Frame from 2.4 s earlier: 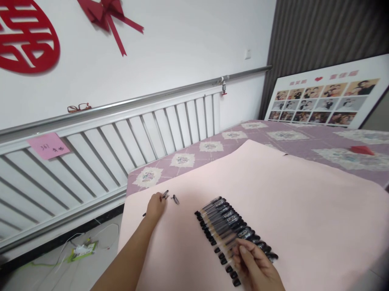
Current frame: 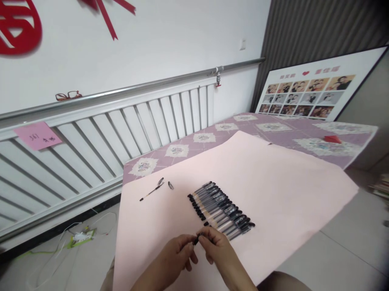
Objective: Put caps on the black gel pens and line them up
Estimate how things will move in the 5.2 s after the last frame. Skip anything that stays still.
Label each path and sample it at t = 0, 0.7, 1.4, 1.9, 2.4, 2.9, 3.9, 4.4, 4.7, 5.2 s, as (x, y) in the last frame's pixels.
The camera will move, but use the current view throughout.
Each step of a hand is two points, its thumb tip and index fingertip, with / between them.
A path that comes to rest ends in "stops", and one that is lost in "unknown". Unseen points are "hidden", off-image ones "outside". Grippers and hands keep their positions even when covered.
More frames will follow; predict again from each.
black gel pen: (193, 242) (193, 237) (207, 234) (195, 226) (189, 238) (194, 233) (192, 237) (193, 235) stops
left hand: (195, 247)/(197, 237) (190, 245)/(192, 246) (205, 240)/(210, 238) (202, 233)/(202, 235) (197, 231)/(197, 232) (195, 230)/(199, 240) (194, 238)/(198, 240) (193, 237)/(198, 236) stops
right hand: (198, 235)/(197, 237) (208, 225)/(206, 224) (227, 217)/(211, 211) (214, 223)/(207, 217) (198, 237)/(195, 234) (215, 221)/(215, 220) (210, 228)/(208, 224) (205, 232)/(204, 228) (204, 231)/(203, 233) (206, 230)/(204, 232)

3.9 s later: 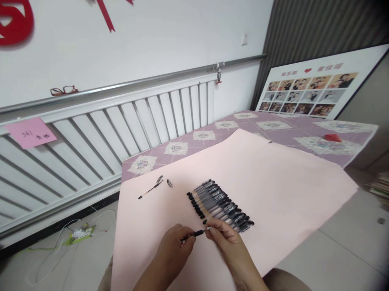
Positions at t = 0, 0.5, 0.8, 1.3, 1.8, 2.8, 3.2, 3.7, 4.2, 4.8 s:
black gel pen: (191, 236) (192, 234) (192, 233) (195, 233) (195, 234) (166, 182) (169, 180) (169, 184) (190, 233) (199, 239)
clear pen cap with black clip: (170, 184) (170, 184) (170, 184) (170, 184) (170, 184) (170, 184) (171, 184) (173, 184) (200, 230) (218, 222)
left hand: (192, 237)/(197, 238) (192, 236)/(197, 235) (190, 235)/(196, 233) (189, 234)/(195, 233) (190, 236)/(196, 235) (170, 182)/(167, 181) (171, 182)/(168, 180) (174, 188)/(173, 189) (201, 239)/(198, 237) (198, 240)/(202, 244)
right hand: (209, 227)/(207, 223) (204, 230)/(203, 227) (203, 230)/(202, 232) (206, 229)/(203, 231) (204, 229)/(203, 235) (213, 225)/(207, 226) (213, 224)/(207, 225) (206, 224)/(204, 227) (197, 232)/(197, 230) (222, 219)/(220, 213)

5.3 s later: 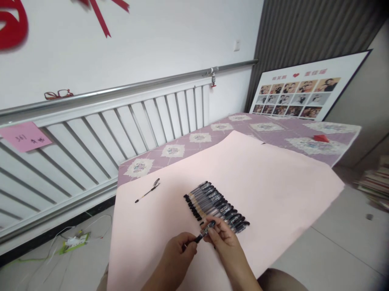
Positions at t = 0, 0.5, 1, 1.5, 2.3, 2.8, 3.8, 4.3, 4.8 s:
black gel pen: (196, 240) (193, 238) (192, 239) (211, 215) (219, 207) (218, 208) hidden hidden hidden
clear pen cap with black clip: (208, 228) (205, 230) (202, 230) (223, 209) hidden hidden hidden hidden hidden
clear pen cap with black clip: (157, 182) (157, 182) (157, 182) (157, 182) (157, 182) (157, 182) (157, 182) (158, 180) (150, 176)
left hand: (194, 244)/(199, 248) (191, 243)/(197, 236) (190, 244)/(196, 237) (205, 219)/(208, 217) (216, 209)/(217, 206) (216, 209)/(216, 209) (165, 188)/(165, 185) (157, 182)/(155, 180) (154, 180)/(152, 179)
right hand: (209, 226)/(207, 219) (204, 231)/(202, 227) (200, 229)/(199, 227) (241, 218)/(238, 215) (248, 218)/(243, 216) (245, 217)/(240, 215) (237, 216)/(234, 214) (229, 215)/(226, 213) (225, 216)/(223, 213)

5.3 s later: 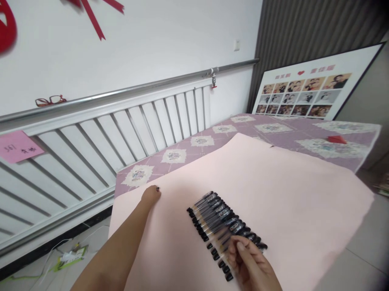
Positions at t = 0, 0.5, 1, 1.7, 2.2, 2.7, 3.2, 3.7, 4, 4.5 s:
black gel pen: (146, 208) (146, 208) (146, 208) (146, 208) (148, 200) (150, 199) (153, 257) (171, 267) (182, 265) (184, 263)
clear pen cap with black clip: (157, 197) (171, 214) (182, 267) hidden hidden hidden hidden hidden hidden hidden
right hand: (237, 242)/(232, 238) (222, 246)/(220, 245) (193, 274)/(187, 266) (221, 253)/(216, 251) (211, 259)/(207, 257) unknown

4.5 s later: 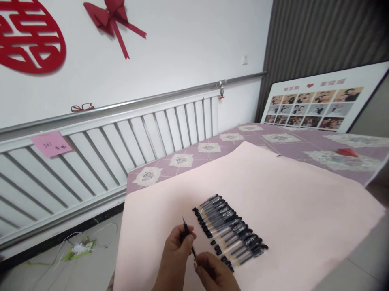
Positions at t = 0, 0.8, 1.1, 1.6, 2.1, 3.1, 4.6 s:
black gel pen: (191, 245) (158, 271) (151, 282) (140, 287) outside outside outside
clear pen cap with black clip: hidden hidden hidden (181, 287) (198, 266) outside outside
left hand: (192, 235)/(190, 228) (162, 255)/(165, 254) (155, 265)/(161, 261) (150, 257)/(159, 250) (146, 278)/(158, 274) outside outside
right hand: (196, 263)/(196, 266) (167, 277)/(162, 266) (164, 283)/(160, 273) outside/(178, 289) (191, 262)/(191, 264) outside outside

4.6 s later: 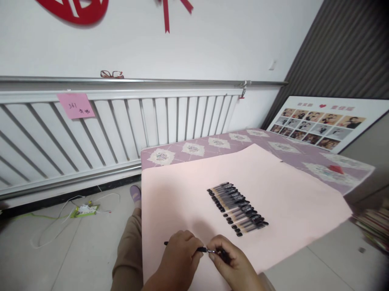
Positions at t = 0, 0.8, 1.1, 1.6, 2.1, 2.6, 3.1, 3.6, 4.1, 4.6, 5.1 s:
black gel pen: (196, 249) (197, 248) (197, 245) (198, 242) (199, 243) (199, 241) (200, 240) (201, 243) stops
clear pen cap with black clip: (224, 255) (221, 252) (220, 253) (226, 252) (229, 253) (232, 252) (231, 252) (232, 254) (231, 252) (229, 252) (228, 254)
left hand: (198, 251)/(203, 252) (198, 249)/(204, 249) (196, 247)/(203, 234) (193, 241)/(198, 244) (193, 243)/(199, 244) (193, 242)/(199, 243) (193, 242)/(200, 241) (194, 243)/(201, 242) (194, 241)/(199, 241) (194, 242)/(199, 242) (198, 246)/(206, 238)
right hand: (211, 251)/(210, 254) (208, 244)/(208, 251) (207, 246)/(203, 243) (212, 245)/(208, 244) (215, 246)/(211, 235) (217, 241)/(217, 248) (218, 242)/(218, 249) (218, 244)/(218, 252) (217, 243)/(217, 248) (214, 243)/(213, 247) (215, 246)/(213, 251)

